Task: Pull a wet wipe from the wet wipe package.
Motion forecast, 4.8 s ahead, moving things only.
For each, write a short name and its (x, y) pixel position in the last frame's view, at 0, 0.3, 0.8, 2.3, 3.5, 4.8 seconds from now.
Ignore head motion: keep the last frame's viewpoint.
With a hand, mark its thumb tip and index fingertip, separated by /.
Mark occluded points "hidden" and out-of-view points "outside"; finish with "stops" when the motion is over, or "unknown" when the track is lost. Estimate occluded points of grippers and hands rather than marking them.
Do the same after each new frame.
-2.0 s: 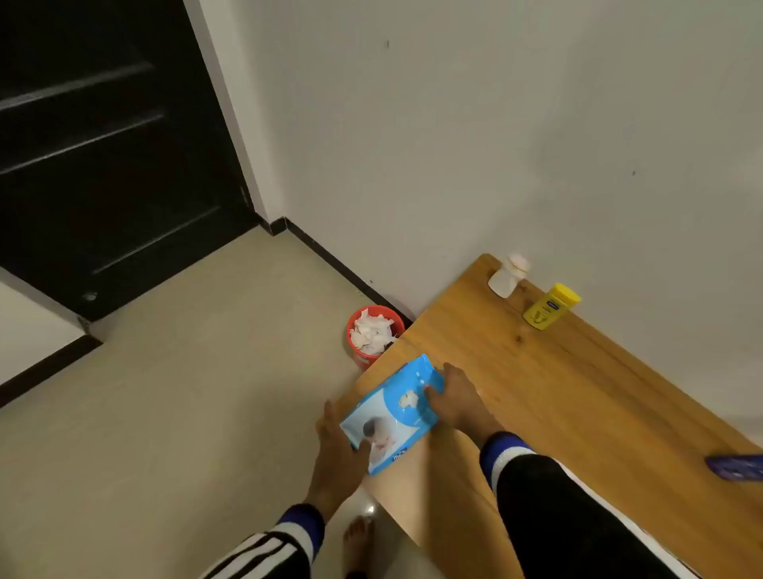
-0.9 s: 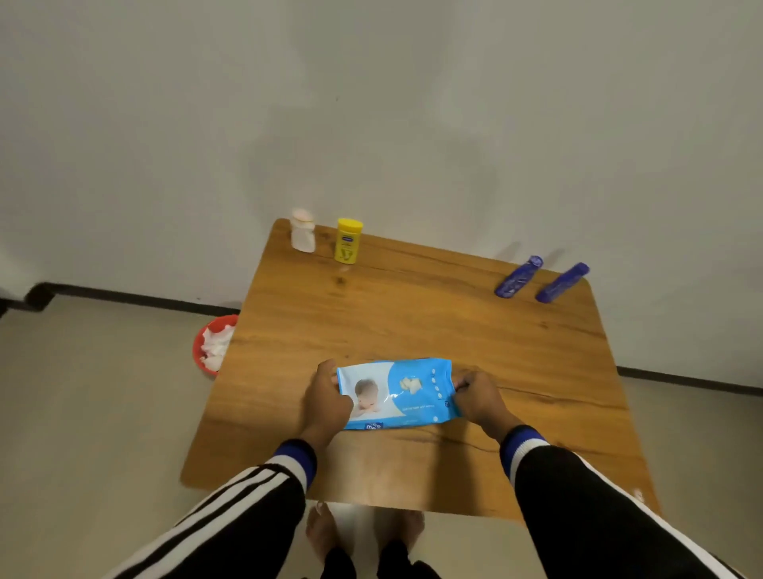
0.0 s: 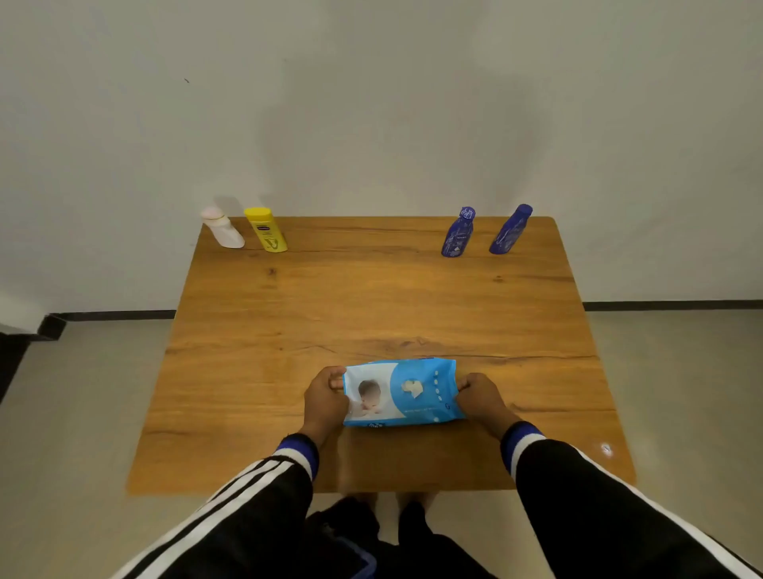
blue wet wipe package: (402, 393) (397, 397) (387, 398) (393, 405) (393, 405) (396, 396)
white wet wipe: hidden hidden hidden (388, 344) (385, 295) (493, 355)
left hand: (341, 399)/(347, 377) (349, 400)/(345, 383) (354, 387)/(357, 373) (381, 341)/(383, 337) (367, 299)/(362, 292) (369, 395)/(348, 397)
right hand: (465, 402)/(457, 400) (456, 402)/(453, 390) (413, 388)/(411, 388) (413, 320)/(406, 321) (451, 266)/(449, 255) (521, 315)/(476, 312)

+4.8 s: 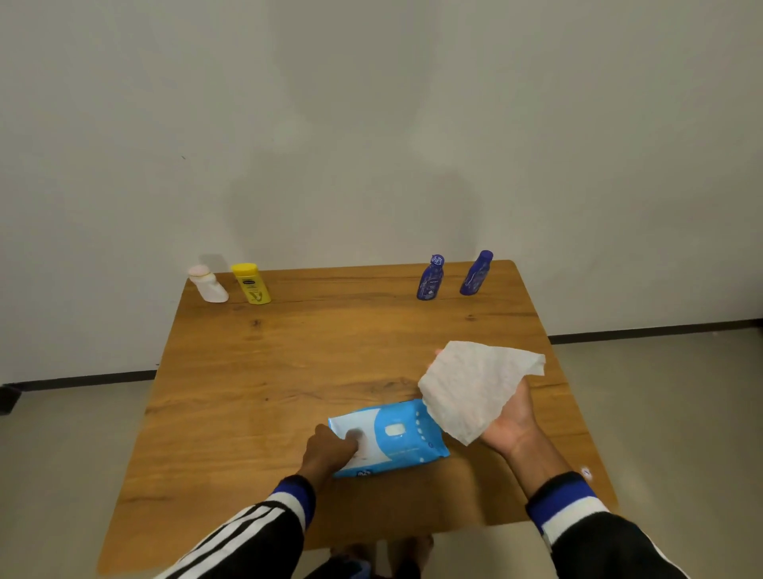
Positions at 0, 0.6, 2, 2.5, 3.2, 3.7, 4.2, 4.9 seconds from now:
blue wet wipe package: (386, 437) (373, 427) (161, 483) stops
white wet wipe: (472, 384) (455, 381) (292, 426) (281, 421) (262, 369) (259, 387) (196, 353) (213, 338)
left hand: (359, 438)/(337, 444) (343, 428)/(347, 427) (246, 407)/(269, 412) (250, 400)/(253, 395) (217, 383)/(233, 367) (195, 393)/(225, 398) (148, 347)/(154, 345) (167, 287)/(168, 273)
right hand: (492, 346)/(453, 347) (464, 339)/(429, 348) (290, 366)/(256, 405) (333, 352)/(292, 383) (313, 351)/(300, 369) (303, 349)/(284, 357) (244, 324)/(224, 336) (216, 317)/(214, 318)

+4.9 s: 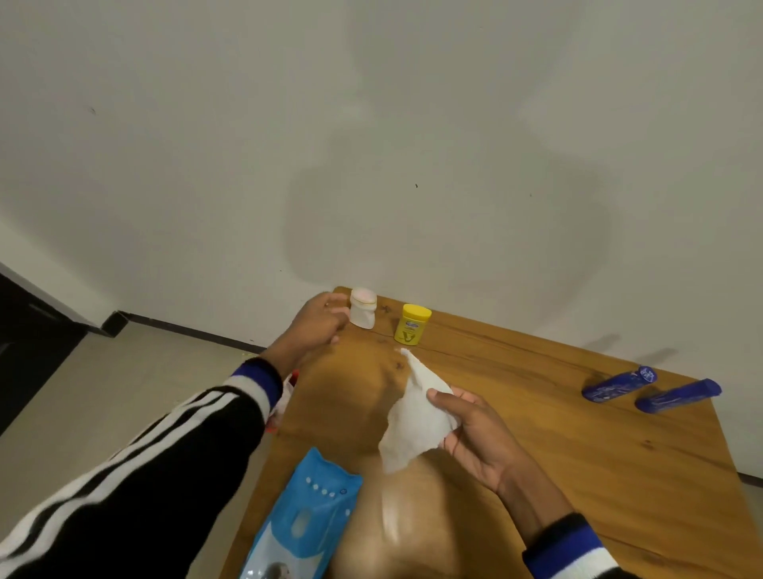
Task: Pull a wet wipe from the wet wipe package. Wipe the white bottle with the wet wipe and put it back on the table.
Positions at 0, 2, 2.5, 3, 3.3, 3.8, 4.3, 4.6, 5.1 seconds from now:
white wet wipe: (414, 418) outside outside (669, 571) (676, 472) outside outside (711, 505) outside
white bottle: (362, 308) hidden hidden (596, 434) (601, 516) (603, 510) (601, 504) outside (635, 568)
right hand: (425, 396)/(412, 388) outside unknown

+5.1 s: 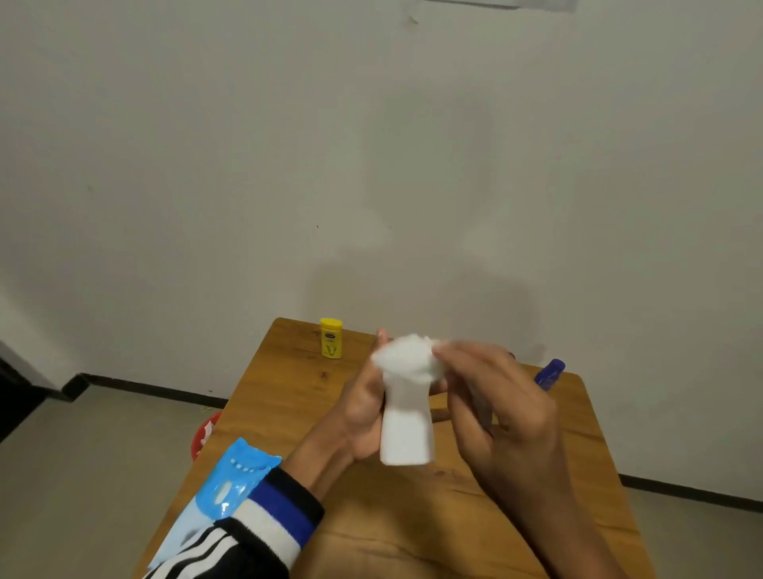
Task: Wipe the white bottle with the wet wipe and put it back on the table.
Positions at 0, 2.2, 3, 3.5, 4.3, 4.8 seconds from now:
white wet wipe: (409, 357) (395, 402) (439, 354) (441, 374) (406, 332) (443, 371)
white bottle: (407, 415) (389, 361) (415, 402) (372, 369) (385, 362) (380, 364)
left hand: (394, 331)/(433, 350) (374, 326)/(411, 336) (410, 358)/(428, 357) (346, 334)/(371, 342) (364, 334)/(394, 338) (355, 327)/(380, 338)
right hand: (460, 385)/(444, 354) (415, 469)/(397, 409) (422, 366)/(402, 386) (449, 377)/(425, 369) (428, 365)/(420, 321) (456, 389)/(450, 371)

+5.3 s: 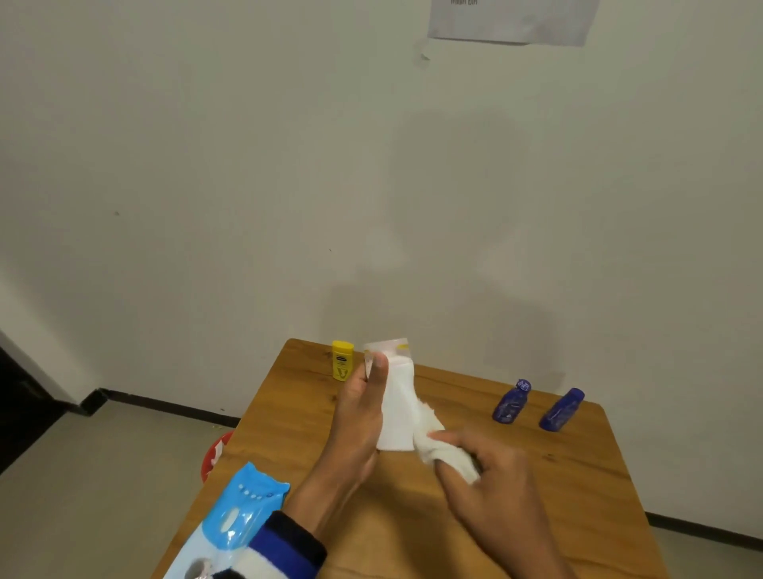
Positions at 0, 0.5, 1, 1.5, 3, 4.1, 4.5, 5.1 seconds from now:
white wet wipe: (439, 443) (424, 383) (442, 406) (444, 394) (482, 477) (431, 492) (340, 494) (307, 414)
white bottle: (396, 396) (414, 400) (413, 383) (412, 366) (416, 463) (257, 459) (231, 386) (235, 345)
left hand: (392, 355)/(404, 360) (435, 394)/(438, 369) (446, 398)/(447, 368) (424, 366)/(424, 356) (401, 462)/(391, 445) (256, 417)/(242, 420) (229, 379)/(218, 363) (242, 344)/(225, 327)
right hand: (435, 460)/(423, 432) (436, 427)/(416, 389) (445, 421)/(435, 400) (444, 425)/(433, 408) (469, 464)/(463, 443) (446, 465)/(431, 465) (349, 473)/(339, 473) (316, 401)/(311, 400)

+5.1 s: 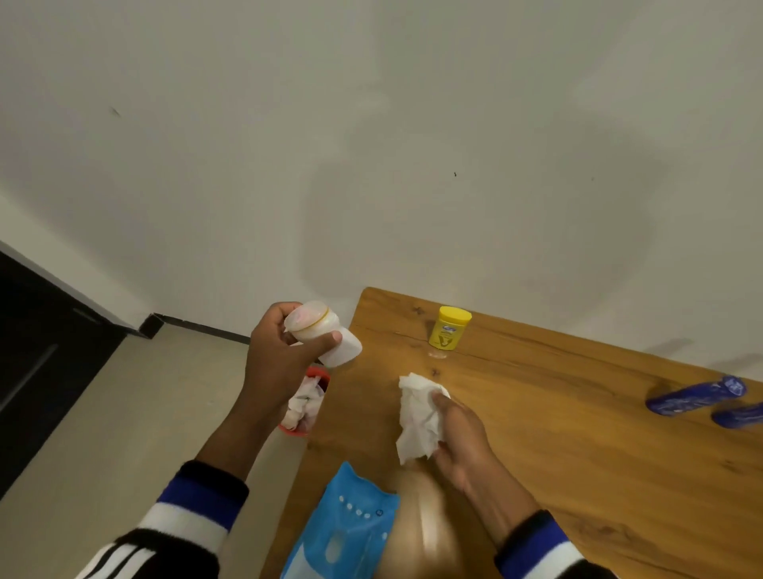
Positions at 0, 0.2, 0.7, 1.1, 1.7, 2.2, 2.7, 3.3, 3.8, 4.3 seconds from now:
white wet wipe: (420, 415) (399, 383) (393, 336) (406, 327) (401, 313) (404, 316) (397, 311) (364, 366) (405, 414) (476, 416)
white bottle: (324, 334) (321, 316) (312, 301) (309, 298) (314, 291) (314, 290) (319, 288) (327, 297) (353, 305) (393, 310)
left hand: (335, 333)/(306, 306) (334, 318)/(309, 291) (322, 304)/(303, 282) (319, 302)/(303, 281) (322, 296)/(307, 275) (324, 294)/(308, 272) (328, 294)/(311, 268) (335, 302)/(321, 279) (366, 309)/(353, 283) (399, 313)/(393, 297)
right hand: (431, 399)/(422, 394) (408, 380)/(410, 371) (354, 351)/(387, 326) (367, 327)/(395, 305) (361, 317)/(393, 303) (359, 318)/(394, 303) (358, 323)/(385, 302) (343, 399)/(339, 371) (416, 414)/(403, 399) (489, 411)/(477, 393)

